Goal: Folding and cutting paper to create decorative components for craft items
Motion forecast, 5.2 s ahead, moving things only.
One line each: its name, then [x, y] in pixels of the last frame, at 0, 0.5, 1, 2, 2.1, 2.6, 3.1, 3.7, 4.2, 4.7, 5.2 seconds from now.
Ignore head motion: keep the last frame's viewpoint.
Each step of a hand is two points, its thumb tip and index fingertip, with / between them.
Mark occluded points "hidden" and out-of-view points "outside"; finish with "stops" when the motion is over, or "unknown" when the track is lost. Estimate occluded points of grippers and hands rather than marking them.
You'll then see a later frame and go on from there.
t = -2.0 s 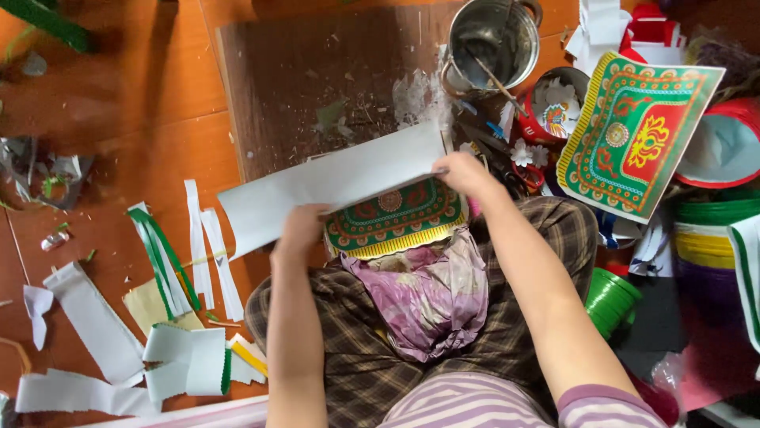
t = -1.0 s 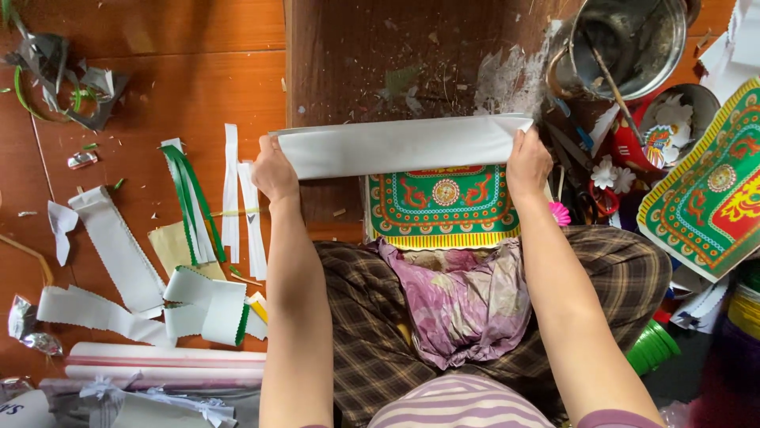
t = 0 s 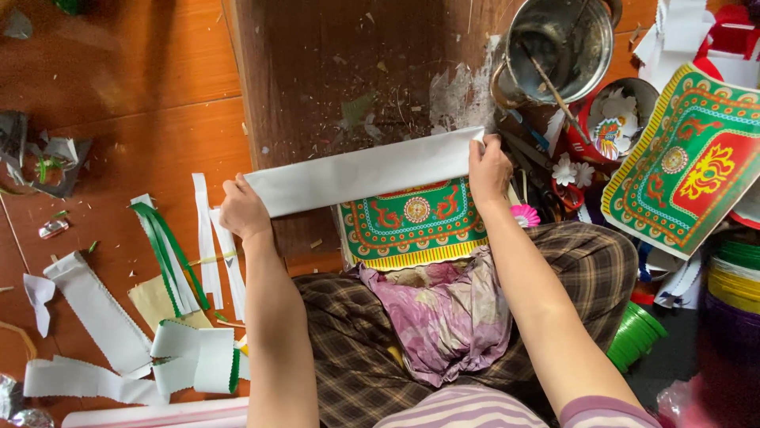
folded white paper strip: [365, 172] [363, 171] [363, 171] [361, 170] [361, 170] [361, 171] [363, 169] [361, 163] [362, 153] stops
left hand: [240, 174]/[239, 191] [240, 173]/[239, 190] [329, 162]/[330, 148] [381, 183]/[367, 147] [381, 183]/[367, 147] [381, 183]/[366, 148] [376, 181]/[368, 148] [338, 196]/[318, 154] [286, 199]/[278, 158] [270, 202]/[283, 157] [260, 181]/[281, 154]
right hand: [473, 141]/[483, 140] [470, 142]/[482, 136] [468, 142]/[482, 135] [476, 141]/[483, 135] [477, 141]/[483, 135] [476, 142]/[481, 136] [377, 180]/[374, 157] [430, 161]/[453, 124] [431, 160]/[448, 122] [440, 156]/[453, 117] [438, 158]/[454, 117]

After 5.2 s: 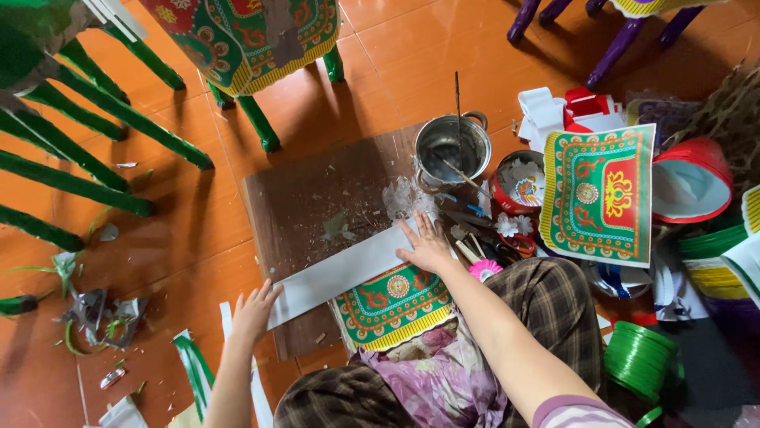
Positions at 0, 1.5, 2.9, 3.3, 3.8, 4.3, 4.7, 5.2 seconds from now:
stained purple floral cloth: [437, 380] [440, 393] [452, 378] [451, 387] [452, 378] [463, 385] [464, 376] [457, 382]
left hand: [264, 312]/[280, 285] [423, 330]/[415, 316] [441, 326]/[430, 334] [444, 351]/[433, 357] [445, 352]/[435, 357] [461, 350]/[451, 334] [498, 357]/[485, 324] [437, 357]/[427, 335]
right hand: [397, 252]/[401, 221] [440, 386]/[429, 354] [442, 307]/[453, 305] [443, 336]/[461, 330] [462, 336]/[471, 337] [465, 322]/[475, 319] [491, 304]/[491, 296] [449, 371]/[456, 352]

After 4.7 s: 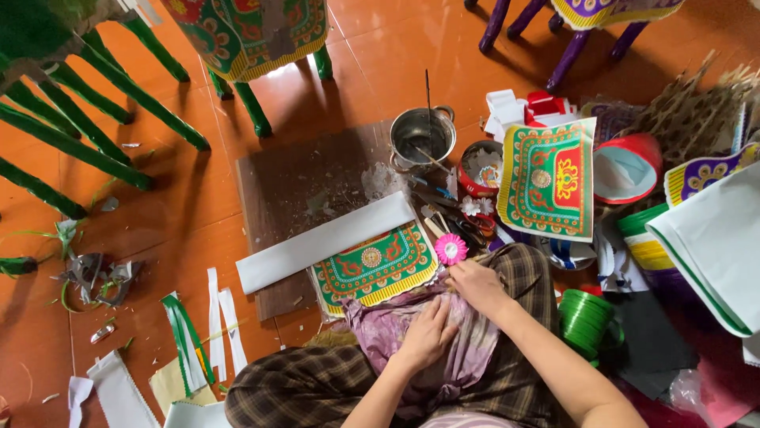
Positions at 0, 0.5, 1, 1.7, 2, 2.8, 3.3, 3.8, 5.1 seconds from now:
red-handled scissors: [479, 222] [479, 222] [479, 222] [479, 222] [479, 222] hidden hidden hidden [436, 258]
left hand: [455, 328]/[445, 300] [403, 334]/[395, 316] [396, 330]/[389, 327] [396, 325]/[386, 339] [387, 316]/[382, 321] [321, 286]/[326, 284] [329, 292]/[335, 290] [336, 293]/[339, 292] [377, 252]/[379, 257]
right hand: [451, 281]/[451, 274] [409, 341]/[418, 325] [407, 337]/[417, 326] [401, 341]/[417, 330] [401, 341]/[399, 319] [471, 216]/[470, 214] [483, 220]/[486, 216] [484, 214]/[487, 207] [448, 267]/[438, 252]

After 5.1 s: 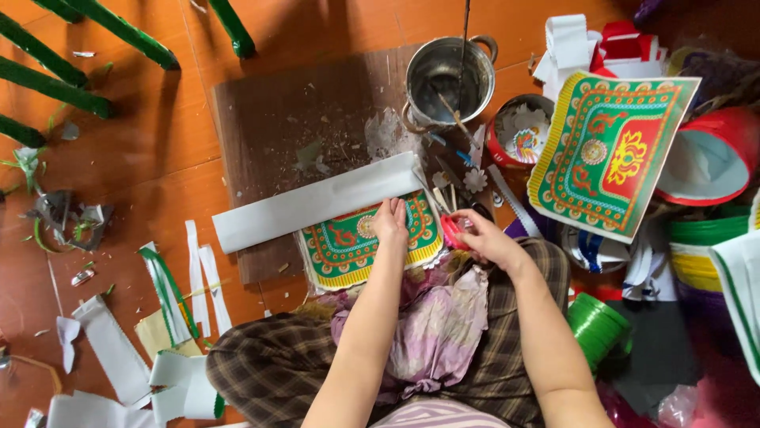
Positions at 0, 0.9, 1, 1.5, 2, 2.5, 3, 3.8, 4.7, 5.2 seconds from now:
folded white paper strip: [318, 202] [272, 231] [276, 237] [280, 246] [271, 245] [276, 257] [285, 261] [274, 245] [325, 235] [339, 241]
red-handled scissors: [449, 224] [473, 214] [478, 230] [434, 296] [358, 343] [348, 345] [361, 339] [363, 278] [315, 335] [315, 335]
left hand: [384, 196]/[386, 199] [349, 228]/[351, 234] [362, 226]/[366, 230] [381, 230]/[383, 234] [379, 231]/[381, 225] [394, 237]/[387, 236] [402, 240]/[398, 241] [372, 250]/[355, 227] [385, 278]/[382, 253] [378, 338]/[393, 311]
right hand: [460, 237]/[452, 217] [473, 209]/[475, 200] [479, 211]/[478, 212] [455, 267]/[460, 259] [393, 310]/[393, 298] [385, 298]/[394, 286] [397, 280]/[404, 286] [367, 281]/[370, 267] [542, 84]/[557, 19] [393, 220]/[386, 195]

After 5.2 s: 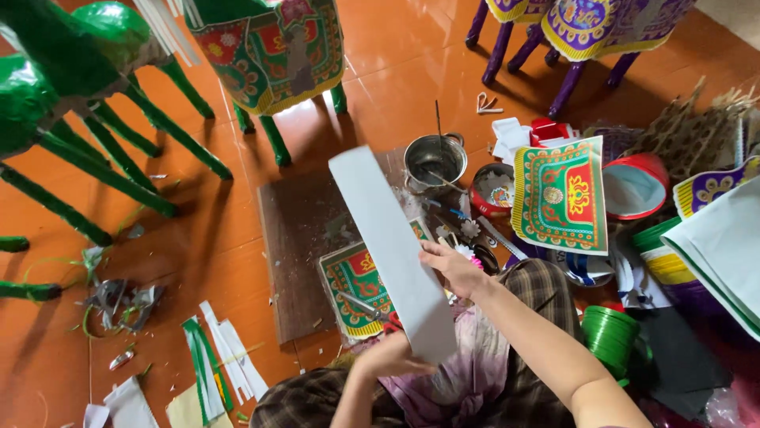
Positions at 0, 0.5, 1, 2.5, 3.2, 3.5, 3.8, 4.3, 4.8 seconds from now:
folded white paper strip: [392, 253] [354, 232] [350, 249] [400, 275] [392, 309] [391, 312] [379, 310] [374, 293] [375, 288]
left hand: [426, 366]/[433, 344] [368, 279]/[373, 272] [351, 285]/[356, 272] [375, 292]/[379, 290] [374, 295]/[375, 282] [375, 290]/[376, 280] [346, 286]/[349, 283] [303, 287]/[309, 287] [307, 288]/[313, 289]
right hand: [421, 255]/[410, 245] [393, 265]/[391, 273] [382, 264]/[375, 271] [407, 279]/[399, 272] [392, 292]/[391, 293] [392, 294]/[390, 295] [398, 304]/[400, 303] [419, 260]/[414, 254] [432, 247]/[431, 264]

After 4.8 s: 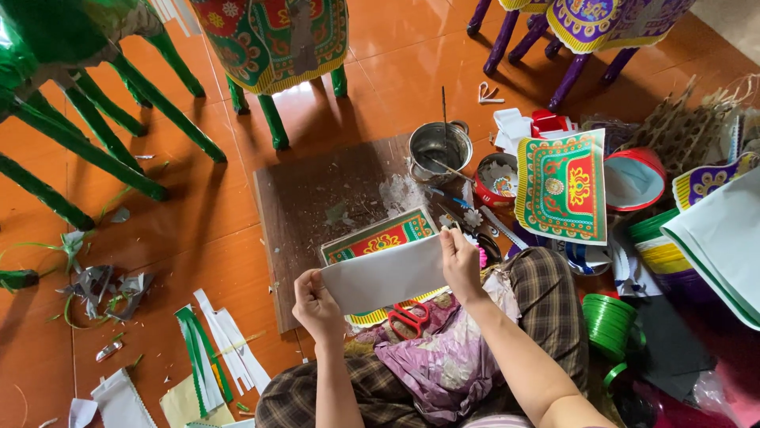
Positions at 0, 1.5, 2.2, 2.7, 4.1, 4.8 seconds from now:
folded white paper strip: [384, 273] [376, 267] [365, 271] [356, 278] [369, 286] [368, 285]
red-handled scissors: [404, 314] [404, 314] [404, 314] [395, 322] [385, 304] [386, 305]
left hand: [314, 274]/[320, 275] [333, 269]/[342, 254] [354, 285]/[347, 290] [346, 290]/[344, 299] [355, 298]/[351, 308] [357, 297]/[352, 308]
right hand: [441, 232]/[439, 250] [374, 280]/[397, 252] [405, 262]/[402, 272] [403, 322]/[405, 307] [383, 308]/[386, 321] [379, 310]/[387, 323]

